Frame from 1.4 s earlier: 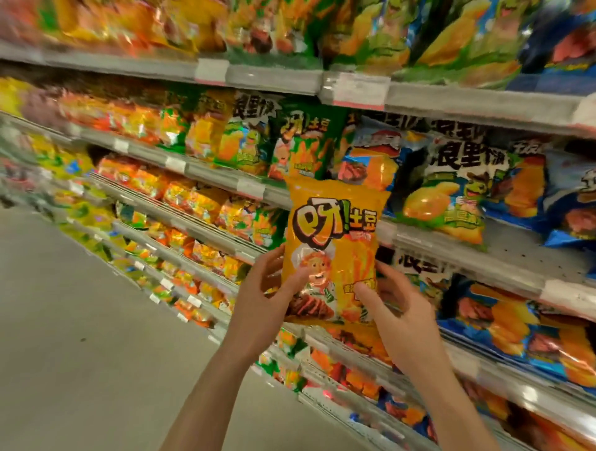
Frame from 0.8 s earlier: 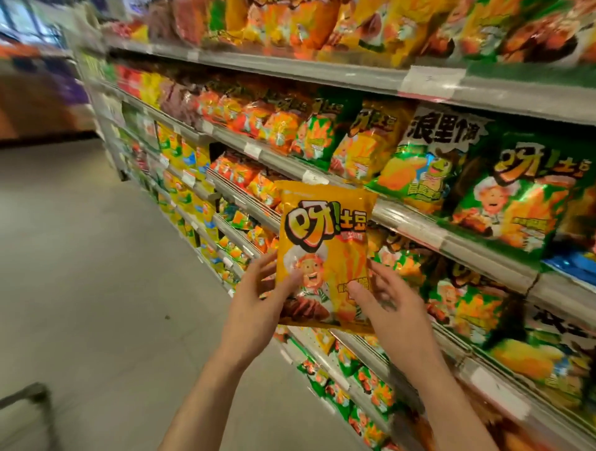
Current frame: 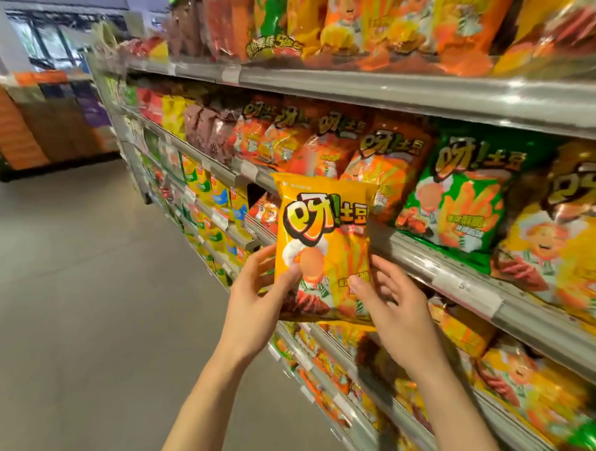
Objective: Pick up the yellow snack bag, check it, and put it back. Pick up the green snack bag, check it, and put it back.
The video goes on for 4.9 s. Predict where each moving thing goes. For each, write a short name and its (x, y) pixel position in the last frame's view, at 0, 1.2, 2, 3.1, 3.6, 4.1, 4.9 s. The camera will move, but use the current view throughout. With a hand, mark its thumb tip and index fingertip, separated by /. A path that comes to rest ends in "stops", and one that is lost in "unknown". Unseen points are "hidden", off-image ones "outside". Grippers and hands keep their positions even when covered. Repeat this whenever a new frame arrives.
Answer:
yellow potato stick snack bag: (325, 248) (379, 229) (510, 288) (516, 282) (475, 225) (453, 193) (456, 195)
green potato stick snack bag: (463, 193) (463, 193) (462, 191) (437, 186) (359, 168) (341, 166) (346, 179)
left hand: (297, 269)/(286, 247) (339, 238)/(341, 221) (449, 206)/(426, 172) (430, 192)/(411, 150) (343, 167)/(335, 136) (324, 169)/(317, 136) (315, 176)/(319, 149)
right hand: (355, 280)/(367, 253) (381, 256)/(410, 247) (516, 327)/(575, 326) (529, 314)/(589, 315) (481, 244)/(533, 242) (451, 201)/(500, 201) (344, 179)/(374, 180)

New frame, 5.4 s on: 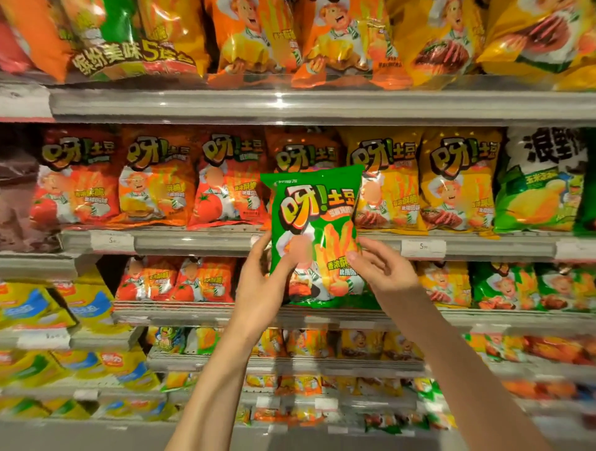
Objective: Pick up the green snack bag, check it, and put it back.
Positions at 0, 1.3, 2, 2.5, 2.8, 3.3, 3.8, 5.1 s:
green potato stick snack bag: (318, 237) outside outside outside outside (560, 184) (556, 185) (573, 185)
white and green frog snack bag: (540, 181) (540, 181) (537, 178) (569, 179) (578, 181) (523, 192) (530, 200) outside
left hand: (300, 249)/(278, 227) outside (565, 186)/(515, 171) outside/(533, 154) outside/(535, 154) (534, 199)/(480, 172) (536, 207)/(482, 179) outside
right hand: (348, 258)/(352, 241) outside outside outside outside outside outside/(595, 173) outside

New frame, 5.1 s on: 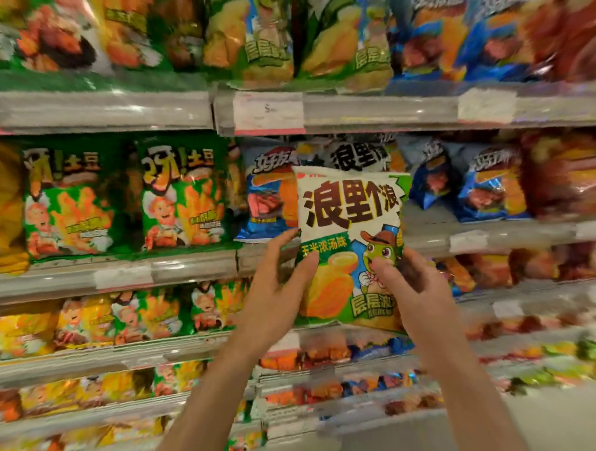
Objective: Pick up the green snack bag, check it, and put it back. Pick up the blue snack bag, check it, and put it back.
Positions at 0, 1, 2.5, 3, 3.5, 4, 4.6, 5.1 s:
white and green frog snack bag: (350, 247) (254, 219) (265, 196) (275, 195) (278, 193) (269, 194) stops
blue chip bag: (271, 191) (271, 191) (381, 193) (386, 197) (380, 202) (333, 224) (410, 220) (508, 208)
left hand: (313, 253)/(304, 225) (231, 223)/(204, 201) (254, 175)/(228, 171) (266, 184)/(236, 162) (289, 202)/(276, 184) (315, 234)/(298, 209) (401, 232)/(378, 208) (495, 214)/(470, 197)
right hand: (375, 262)/(374, 249) (293, 210)/(291, 202) (394, 186)/(397, 176) (400, 196)/(402, 187) (394, 203)/(397, 193) (348, 231)/(348, 219) (435, 232)/(429, 219) (550, 215)/(526, 206)

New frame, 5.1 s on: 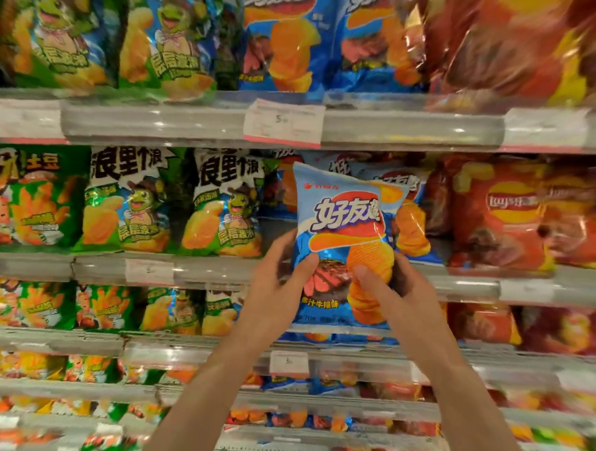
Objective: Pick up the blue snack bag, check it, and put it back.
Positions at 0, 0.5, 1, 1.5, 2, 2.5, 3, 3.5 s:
blue chip bag: (346, 249) (316, 209) (315, 209) (315, 209) (323, 210) (310, 205) stops
blue chip bag: (407, 212) (407, 212) (407, 212) (407, 212) (392, 212) (387, 211) (389, 209) (390, 207)
left hand: (313, 254)/(306, 229) (249, 201)/(239, 183) (240, 194)/(212, 171) (248, 197)/(230, 175) (318, 193)/(293, 176) (309, 185)/(270, 158) (318, 214)/(303, 184) (317, 221)/(301, 189)
right hand: (362, 266)/(359, 249) (321, 196)/(341, 195) (326, 205)/(344, 194) (324, 200)/(343, 195) (396, 195)/(428, 198) (402, 190)/(411, 185) (379, 212)/(407, 190) (377, 215)/(406, 191)

